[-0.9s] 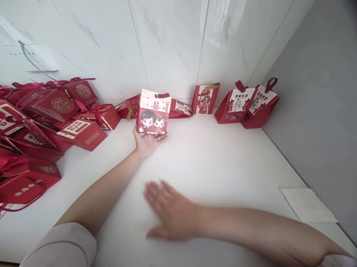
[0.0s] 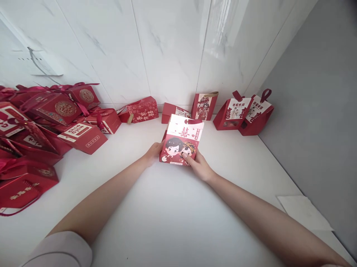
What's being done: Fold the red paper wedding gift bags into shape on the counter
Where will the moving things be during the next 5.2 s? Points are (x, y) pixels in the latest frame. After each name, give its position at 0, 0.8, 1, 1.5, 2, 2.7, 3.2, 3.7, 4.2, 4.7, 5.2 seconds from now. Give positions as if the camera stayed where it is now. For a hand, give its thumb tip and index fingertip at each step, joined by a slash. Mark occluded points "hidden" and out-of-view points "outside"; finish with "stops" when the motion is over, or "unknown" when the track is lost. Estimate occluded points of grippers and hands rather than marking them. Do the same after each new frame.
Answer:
red gift bag with cartoon bride and groom faces: (181, 141) (185, 152) (186, 151) (186, 151) (175, 140) (175, 139) (177, 140) stops
right hand: (182, 153)/(182, 143) (185, 156)/(193, 138) (185, 155)/(193, 138) (186, 153)/(192, 138) (194, 145)/(194, 140) (192, 149)/(194, 143) (197, 144)/(195, 140) (202, 140)/(197, 142) (189, 147)/(185, 137) (188, 148)/(185, 143) (189, 147)/(187, 142)

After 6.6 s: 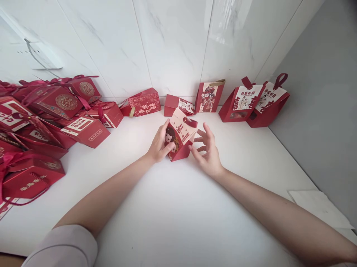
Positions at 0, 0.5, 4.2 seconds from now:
left hand: (175, 145)/(169, 120) (160, 128)/(164, 123) unknown
right hand: (190, 147)/(203, 123) (188, 148)/(187, 141) (195, 142)/(197, 136)

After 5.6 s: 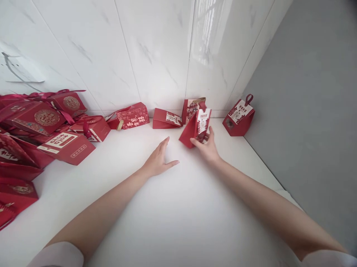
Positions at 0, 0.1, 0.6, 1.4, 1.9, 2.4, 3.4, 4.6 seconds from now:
red gift bag with white label and clear window: (196, 128) (181, 137) (177, 138) stops
left hand: (178, 162)/(170, 138) (181, 164)/(170, 137) (166, 149)/(169, 140) (167, 147)/(171, 142) stops
right hand: (191, 139)/(210, 125) (180, 149)/(197, 131) (179, 151)/(182, 139) stops

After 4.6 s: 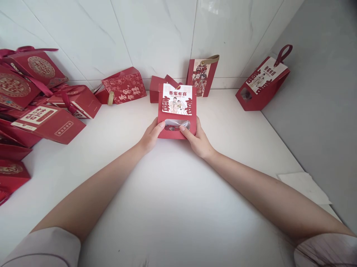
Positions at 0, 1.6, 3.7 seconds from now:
red gift bag with white label and clear window: (177, 111) (175, 110) (170, 127)
right hand: (180, 125)/(183, 112) (186, 124)/(187, 107) (175, 141)/(180, 116)

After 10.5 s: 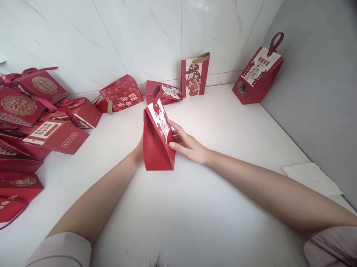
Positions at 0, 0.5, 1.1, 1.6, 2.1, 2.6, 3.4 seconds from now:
red gift bag with white label and clear window: (158, 136) (168, 143) (169, 137) (172, 130) stops
right hand: (169, 144)/(165, 118) (175, 163)/(165, 122) (169, 155)/(171, 117) (169, 145)/(174, 112) stops

